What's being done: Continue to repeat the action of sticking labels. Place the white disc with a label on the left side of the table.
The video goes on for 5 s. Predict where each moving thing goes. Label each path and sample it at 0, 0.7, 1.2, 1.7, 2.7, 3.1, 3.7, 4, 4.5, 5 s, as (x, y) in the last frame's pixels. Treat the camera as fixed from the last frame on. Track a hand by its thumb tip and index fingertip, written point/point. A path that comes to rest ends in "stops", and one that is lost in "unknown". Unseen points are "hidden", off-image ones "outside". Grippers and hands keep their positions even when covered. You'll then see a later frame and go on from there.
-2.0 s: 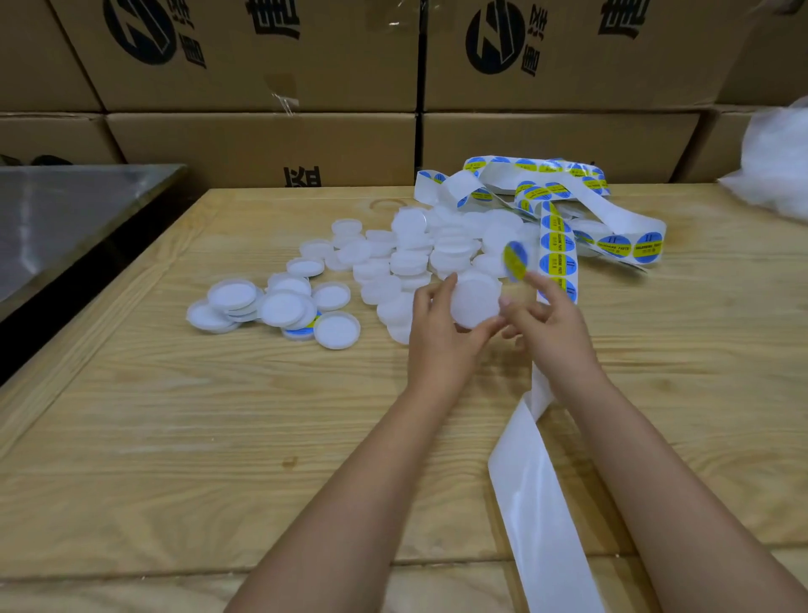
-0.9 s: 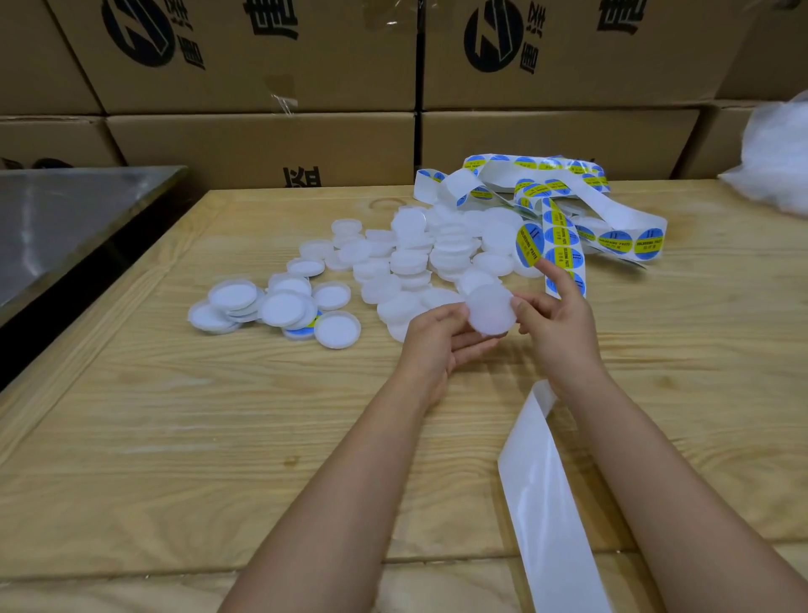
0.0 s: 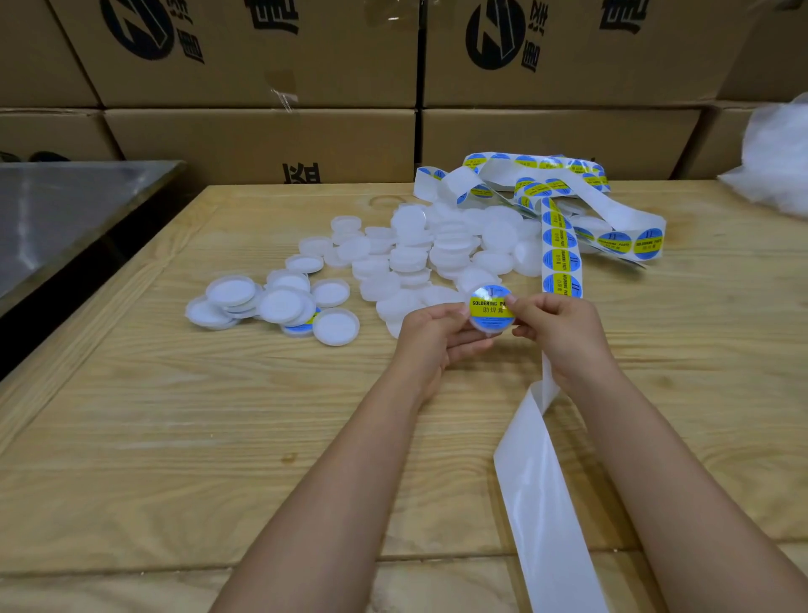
white plastic disc: (490, 310) (486, 311) (489, 306) (496, 306) (488, 305) (502, 313) (287, 252) (272, 279) stops
long strip of labels: (561, 260) (561, 260) (561, 260) (561, 260) (561, 260) (561, 260) (565, 257) (563, 259) (545, 268) (525, 280)
round blue and yellow label: hidden hidden hidden hidden hidden hidden (566, 313) (562, 315) (537, 335) (502, 344)
left hand: (470, 307)/(484, 311) (468, 315)/(486, 316) (468, 313)/(482, 315) (475, 309)/(492, 311) (461, 303)/(480, 306) (472, 309)/(491, 312) (285, 271)/(288, 268) (263, 301)/(269, 297) (468, 314)/(473, 296) (505, 339)/(497, 317)
right hand: (504, 296)/(509, 309) (498, 299)/(504, 311) (502, 296)/(508, 300) (512, 289)/(515, 282) (507, 285)/(512, 303) (497, 288)/(526, 306) (576, 296)/(588, 293) (562, 306)/(581, 295) (532, 329)/(534, 286) (520, 312)/(507, 299)

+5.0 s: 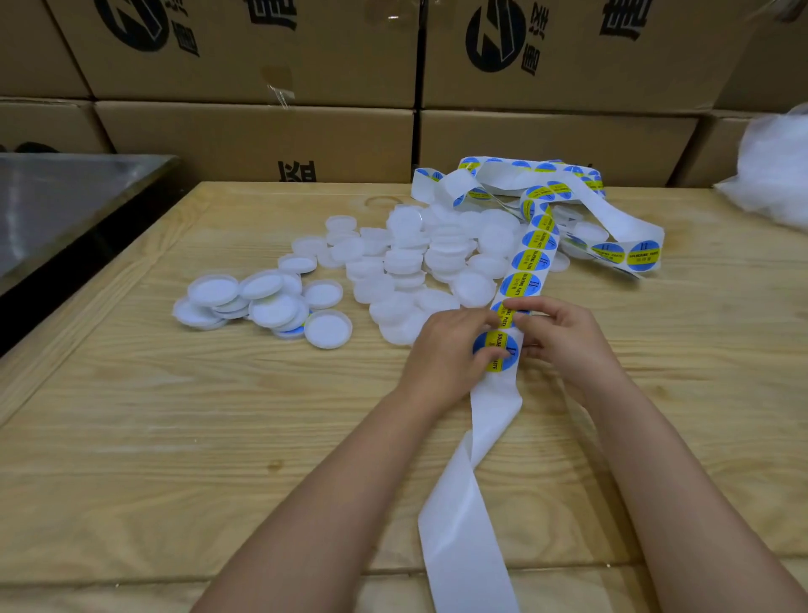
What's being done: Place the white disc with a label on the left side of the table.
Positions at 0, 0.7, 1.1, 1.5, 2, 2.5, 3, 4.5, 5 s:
long strip of labels: (521, 286) (515, 293) (533, 283) (564, 275) stops
white plastic disc: hidden hidden hidden hidden (396, 325) (398, 315) (469, 305) (468, 329) (467, 323)
round blue and yellow label: (496, 350) (497, 353) (488, 313) (479, 310) (493, 299) (492, 298) (502, 273) (468, 327) (467, 320)
left hand: (500, 345)/(492, 322) (501, 340)/(486, 333) (473, 317)/(470, 317) (460, 309)/(458, 310) (427, 330)/(409, 302) (411, 306)/(412, 309) (444, 316)/(451, 308) (450, 319)/(467, 320) (451, 315)/(469, 317)
right hand: (515, 318)/(502, 305) (510, 317)/(507, 319) (539, 328)/(533, 329) (493, 300)/(494, 307) (509, 292)/(508, 304) (510, 293)/(509, 301) (478, 313)/(504, 281) (480, 307)/(487, 327) (481, 306)/(489, 312)

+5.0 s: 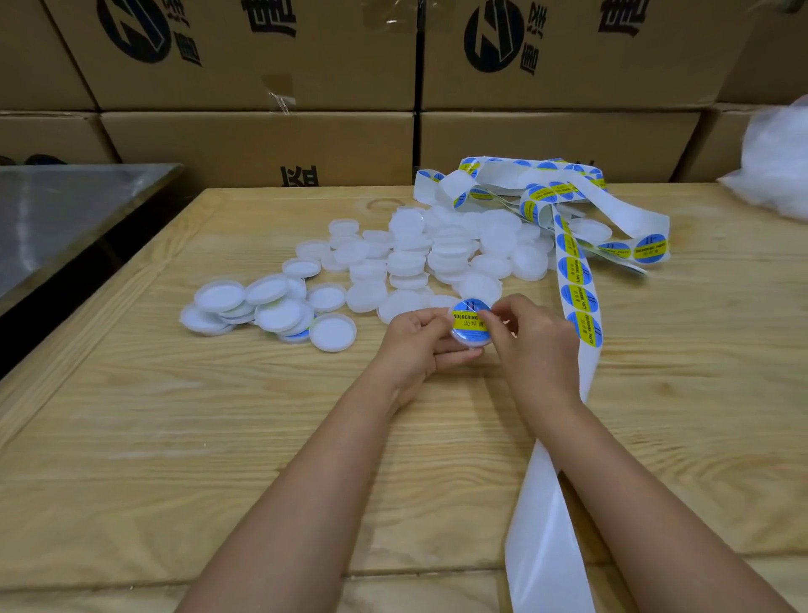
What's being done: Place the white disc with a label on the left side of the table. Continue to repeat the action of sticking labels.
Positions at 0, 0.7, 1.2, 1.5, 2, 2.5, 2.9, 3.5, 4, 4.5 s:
long strip of labels: (574, 272) (574, 272) (574, 272) (574, 272) (571, 266) (573, 272) (541, 272) (525, 284) (533, 281) (564, 278)
white plastic disc: (471, 324) (483, 323) (472, 315) (488, 330) (341, 254) (309, 291) (285, 319) stops
round blue and yellow label: (471, 321) (483, 322) (472, 313) (488, 330) (345, 246) hidden hidden hidden hidden hidden
round blue and yellow label: (586, 329) (586, 329) (586, 329) (586, 329) (566, 325) (549, 322) (537, 320) (502, 349) (501, 341) (475, 303)
left hand: (454, 316)/(473, 318) (461, 319)/(479, 315) (448, 307)/(471, 302) (464, 318)/(486, 316) (330, 262)/(333, 251) (301, 295)/(305, 309) (451, 308)/(454, 298) (500, 349)/(497, 320) (485, 332)/(482, 328) (454, 308)/(450, 306)
right hand: (484, 307)/(492, 312) (468, 310)/(499, 302) (482, 301)/(488, 299) (482, 302)/(508, 318) (575, 270)/(583, 265) (564, 307)/(589, 300) (542, 295)/(540, 279) (516, 304)/(501, 317) (519, 321)/(510, 328) (501, 300)/(496, 298)

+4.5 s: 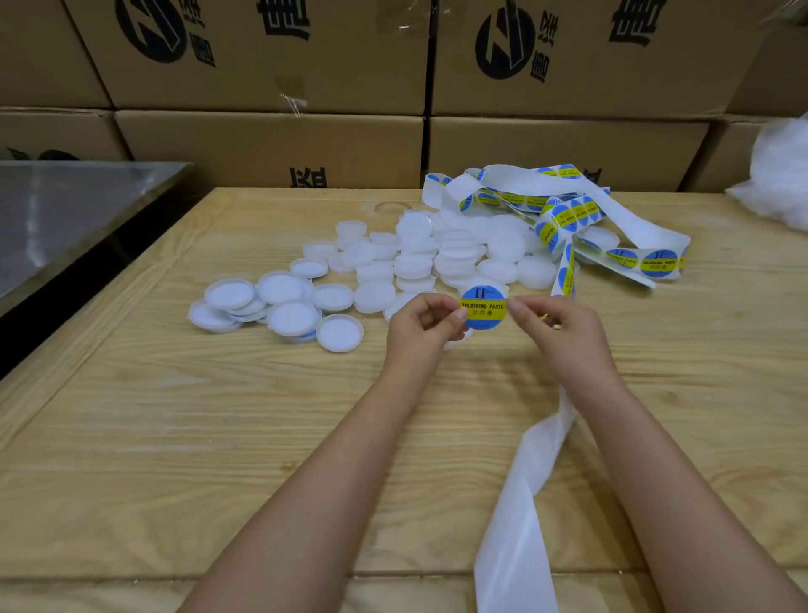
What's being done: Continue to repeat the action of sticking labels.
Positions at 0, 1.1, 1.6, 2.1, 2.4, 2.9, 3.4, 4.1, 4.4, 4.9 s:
white plastic disc: hidden (467, 321) (493, 329) (485, 324) (484, 327) (486, 328) (482, 327) (492, 330) (494, 326) (478, 319)
round blue and yellow label: (482, 307) (520, 267) (524, 273) (515, 290) (489, 320) (488, 324) (482, 326) (492, 330) (493, 325) (478, 319)
left hand: (461, 311)/(457, 309) (471, 348)/(468, 282) (486, 324)/(478, 315) (463, 315)/(477, 318) (463, 314)/(479, 322) (466, 316)/(478, 325) (466, 319)/(473, 327) (471, 322)/(481, 328) (473, 319)/(483, 321) (454, 309)/(470, 310)
right hand: (508, 304)/(504, 302) (510, 300)/(527, 277) (506, 318)/(527, 283) (529, 289)/(526, 295) (501, 313)/(499, 329) (498, 317)/(504, 332) (495, 319)/(499, 329) (505, 302)/(518, 329) (476, 311)/(506, 322) (495, 310)/(500, 323)

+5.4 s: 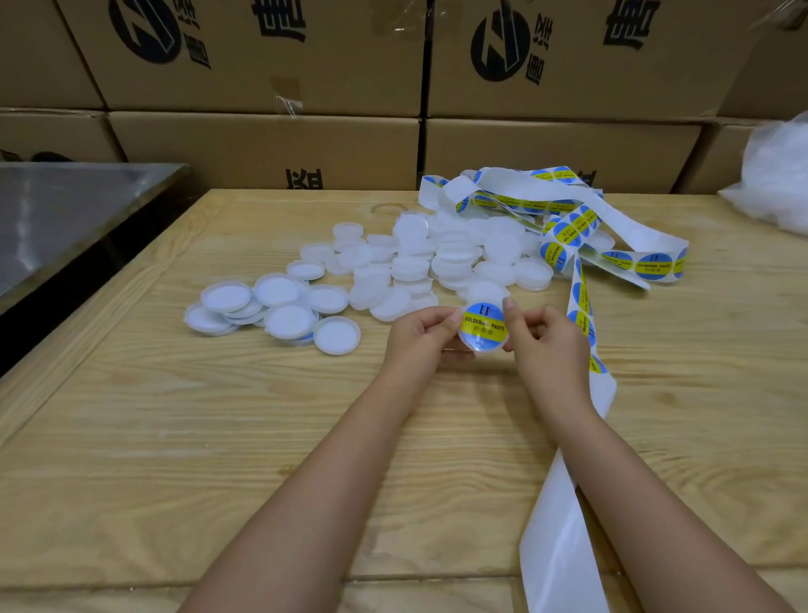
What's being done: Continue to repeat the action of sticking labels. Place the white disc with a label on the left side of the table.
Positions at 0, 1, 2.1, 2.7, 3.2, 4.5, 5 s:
long strip of labels: (579, 292) (559, 297) (526, 302) (542, 295) (571, 291) stops
white plastic disc: (484, 326) (284, 292) stops
white plastic disc: hidden (464, 322) (464, 322) hidden hidden (490, 323) (482, 320)
round blue and yellow label: (596, 363) (543, 364) (511, 377) (475, 313) (494, 306) (531, 266) (518, 289)
left hand: (460, 314)/(472, 317) (409, 309)/(419, 301) (512, 375)/(512, 350) (458, 311)/(454, 310) (465, 314)/(468, 301) (462, 311)/(475, 312) (464, 323)/(476, 319)
right hand: (505, 299)/(511, 326) (528, 349)/(540, 331) (526, 340)/(523, 356) (528, 345)/(520, 329) (503, 310)/(506, 320) (510, 316)/(529, 279) (531, 288)/(526, 297)

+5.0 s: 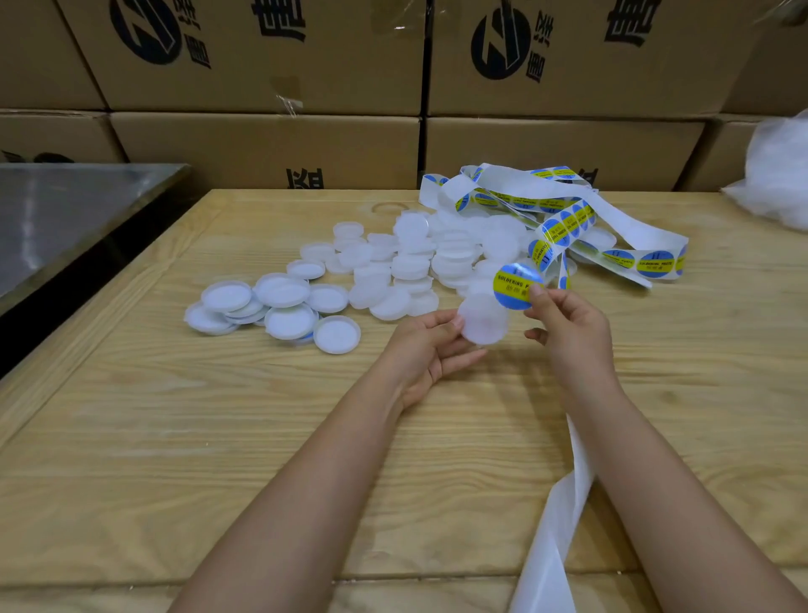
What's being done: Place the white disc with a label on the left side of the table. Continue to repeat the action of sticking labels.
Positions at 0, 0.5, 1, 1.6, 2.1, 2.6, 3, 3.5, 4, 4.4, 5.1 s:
long strip of labels: (562, 277) (562, 277) (562, 277) (562, 277) (562, 277) (562, 277) (562, 277) (562, 277) (562, 277) (572, 290) (538, 293)
white plastic disc: (482, 319) (482, 320) (483, 323) (486, 321) (483, 318) (496, 325) (483, 306) (484, 316) (347, 266) (319, 288) (324, 294)
round blue and yellow label: (518, 287) (484, 318) (483, 322) (486, 320) (483, 318) (496, 324) (483, 306) (484, 316) hidden hidden hidden
left hand: (463, 322)/(476, 317) (463, 322)/(477, 319) (466, 321)/(480, 321) (471, 319)/(477, 322) (466, 318)/(472, 317) (478, 327)/(481, 322) (460, 310)/(467, 312) (459, 312)/(472, 311) (350, 270)/(351, 265) (311, 300)/(312, 300) (525, 384)/(518, 355)
right hand: (531, 286)/(526, 296) (495, 311)/(497, 327) (495, 314)/(500, 334) (500, 314)/(504, 327) (494, 308)/(537, 252) (505, 297)/(518, 321) (468, 314)/(495, 307) (513, 293)/(511, 320) (606, 287)/(595, 281) (576, 326)/(558, 308) (533, 336)/(512, 332)

